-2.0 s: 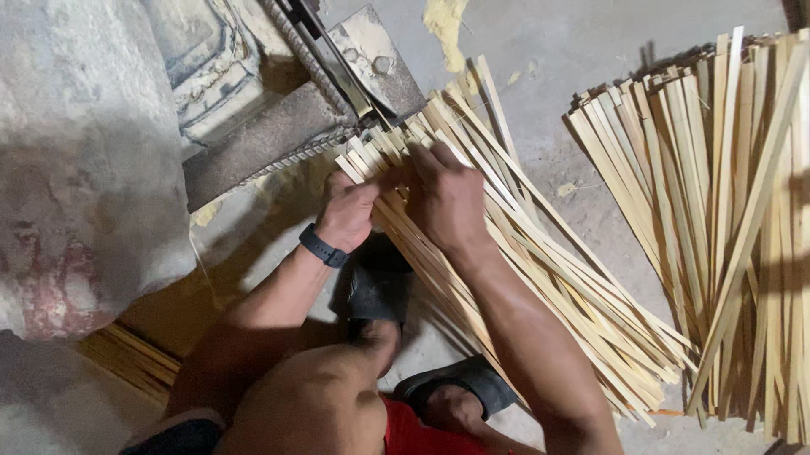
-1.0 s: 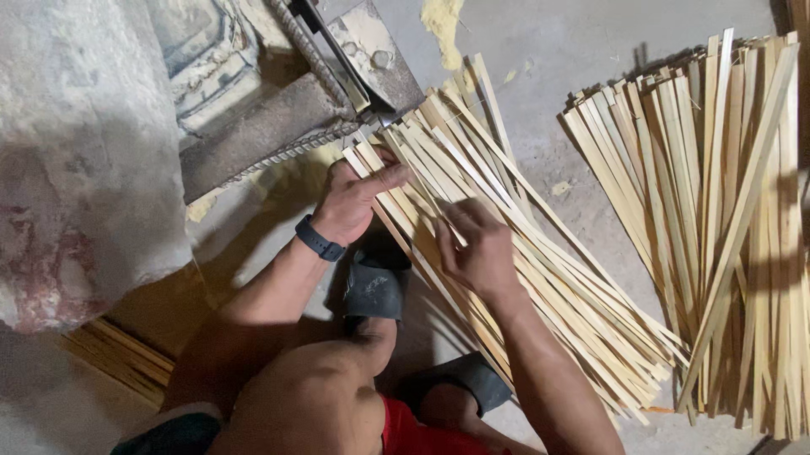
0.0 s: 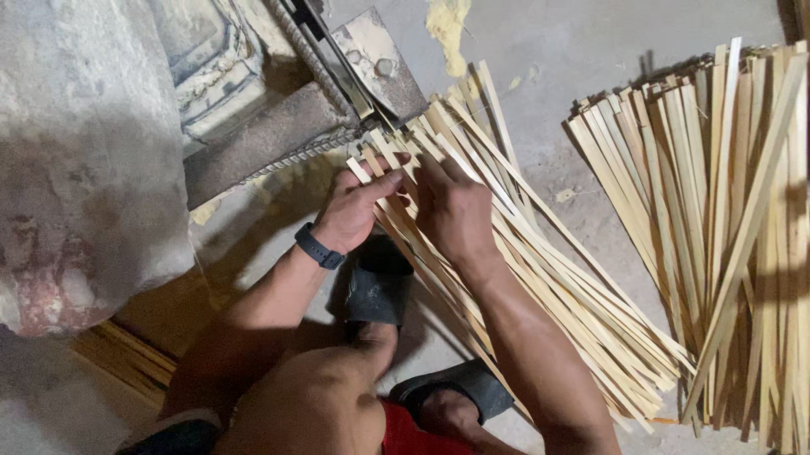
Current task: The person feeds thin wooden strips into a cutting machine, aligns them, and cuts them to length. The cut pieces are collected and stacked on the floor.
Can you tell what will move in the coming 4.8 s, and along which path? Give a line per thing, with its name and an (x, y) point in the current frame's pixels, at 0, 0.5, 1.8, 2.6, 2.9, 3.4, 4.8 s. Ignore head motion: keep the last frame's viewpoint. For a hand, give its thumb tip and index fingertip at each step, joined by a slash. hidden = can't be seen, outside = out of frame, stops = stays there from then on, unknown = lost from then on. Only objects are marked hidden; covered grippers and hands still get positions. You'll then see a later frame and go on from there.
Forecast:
small bunch of wooden strips: (437, 276) (435, 275) (439, 277) (451, 301) (444, 281) (449, 275) hidden
left hand: (393, 182)/(400, 163) (403, 175)/(408, 173) (393, 198)/(399, 180) (396, 224)/(404, 210) (402, 190)/(402, 179) (400, 189)/(405, 165) (395, 157)/(406, 151)
right hand: (422, 181)/(420, 161) (447, 219)/(448, 201) (383, 179)/(404, 151) (402, 185)/(413, 148) (444, 198)/(443, 173) (401, 180)/(409, 151) (446, 212)/(444, 195)

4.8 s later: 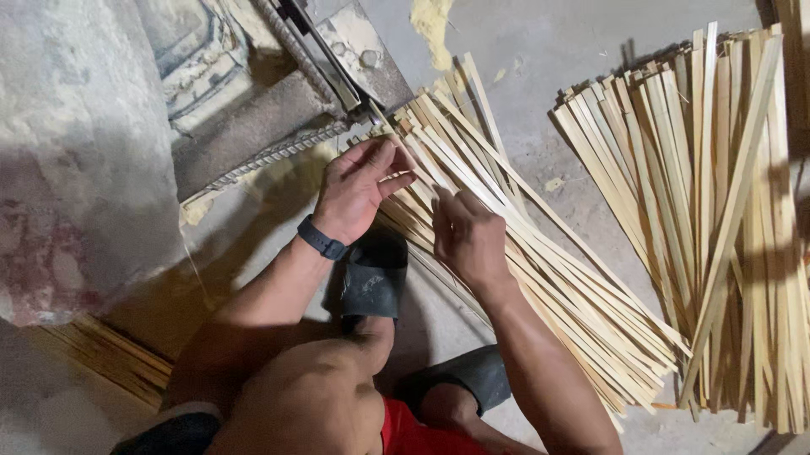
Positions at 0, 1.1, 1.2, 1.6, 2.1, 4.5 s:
large bundle of wooden strips: (532, 259) (501, 240) (491, 241) (478, 276) (513, 288) outside
left hand: (384, 150)/(396, 144) (537, 286)/(576, 215) (508, 292)/(533, 234) (446, 300)/(490, 258) (452, 291)/(506, 247) (791, 384)/(804, 332)
right hand: (437, 203)/(435, 186) (483, 291)/(475, 297) (500, 295)/(489, 295) (514, 297)/(499, 279) (534, 300)/(527, 273) outside

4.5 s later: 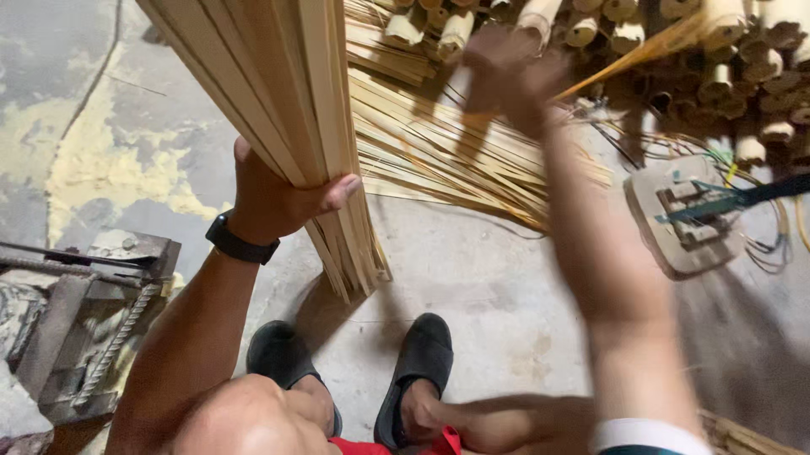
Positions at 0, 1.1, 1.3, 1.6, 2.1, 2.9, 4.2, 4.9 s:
large bundle of wooden strips: (297, 139) (387, 362) (368, 360) (352, 340) (348, 349) (346, 355) (298, 357) (274, 372)
orange tying strap: (626, 61) (297, 158) stops
single wooden strip: hidden (297, 214) (297, 214) (297, 214) (297, 214) (348, 264) (257, 262) (368, 251)
single wooden strip: hidden hidden hidden hidden hidden hidden (239, 283) (357, 300)
left hand: (358, 180)/(340, 160) (214, 369)/(244, 315) (228, 362)/(236, 306) (257, 319)/(252, 289) (249, 332)/(258, 314) (219, 337)/(230, 315) (214, 350)/(224, 323) (186, 365)/(204, 330)
right hand: (507, 45)/(428, 36) (432, 388)/(410, 354) (425, 398)/(406, 338) (366, 375)/(361, 322) (333, 264)/(342, 248) (454, 294)/(456, 268) (239, 268)/(222, 260) (317, 292)/(318, 281)

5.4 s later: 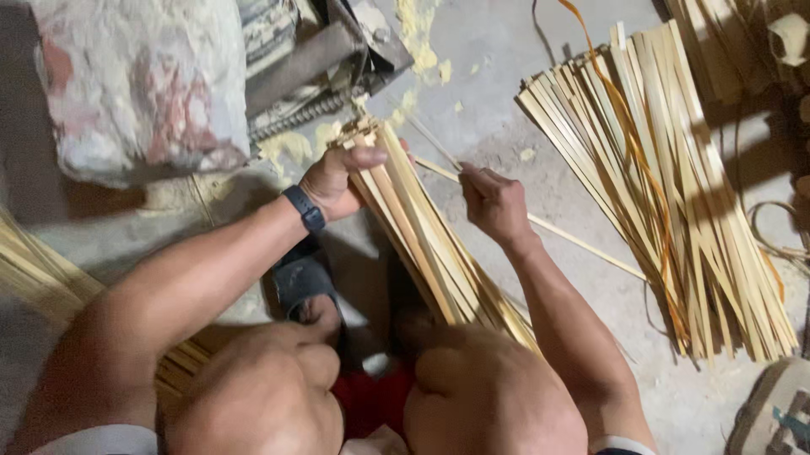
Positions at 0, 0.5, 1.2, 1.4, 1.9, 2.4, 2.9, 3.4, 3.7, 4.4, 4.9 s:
large bundle of wooden strips: (428, 246) (423, 218) (391, 231) (396, 229) (406, 231) (383, 233) (410, 231) (417, 226) (414, 226) (419, 223) (418, 218)
single wooden strip: (500, 209) (450, 158) (487, 219) (487, 219) (487, 219) (487, 219) hidden hidden hidden hidden hidden
single wooden strip: hidden hidden (440, 214) (477, 209) (443, 157) (488, 212) hidden hidden hidden hidden hidden
single wooden strip: hidden hidden (445, 187) (445, 187) (445, 187) (441, 233) (680, 154) stops
left hand: (381, 154)/(401, 145) (373, 159)/(386, 145) (330, 184)/(345, 154) (341, 174)/(355, 156) (351, 170)/(360, 152) (333, 184)/(344, 156) (364, 166)/(361, 161) (371, 155)/(376, 144) (372, 154)/(376, 141) (370, 163)/(382, 146) (375, 159)/(392, 126)
right hand: (463, 172)/(460, 156) (417, 132)/(409, 109) (421, 196)/(425, 177) (442, 180)/(442, 169) (408, 113)/(404, 97) (402, 210)/(407, 187) (411, 118)/(419, 126) (421, 144)/(433, 131) (426, 163)/(421, 158) (408, 108)/(414, 111) (416, 203)/(424, 196)

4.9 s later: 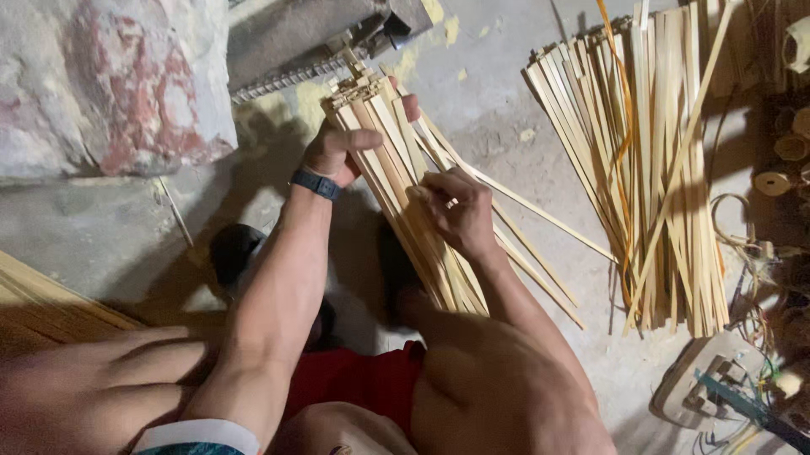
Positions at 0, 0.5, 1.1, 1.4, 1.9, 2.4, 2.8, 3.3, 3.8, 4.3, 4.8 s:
left hand: (375, 141)/(392, 98) (375, 126)/(377, 113) (375, 113)/(378, 110) (376, 117)/(380, 112) (367, 124)/(373, 115) stops
right hand: (414, 189)/(422, 181) (441, 157)/(437, 144) (407, 74)/(404, 74) (429, 156)/(432, 146) (410, 75)/(408, 75) (422, 162)/(419, 156) (422, 168)/(421, 164) (445, 121)/(442, 116) (412, 77)/(412, 79) (427, 129)/(423, 124) (423, 89)/(417, 77)

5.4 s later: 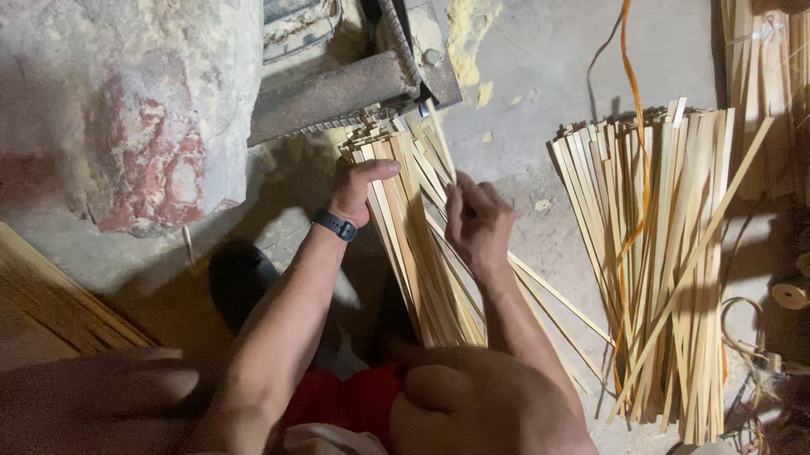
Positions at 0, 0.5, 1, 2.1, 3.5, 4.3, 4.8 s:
right hand: (458, 185)/(454, 174) (433, 131)/(432, 136) (422, 221)/(423, 213) (440, 209)/(442, 198) (459, 177)/(453, 175) (457, 177)/(452, 171) (464, 181)/(457, 177)

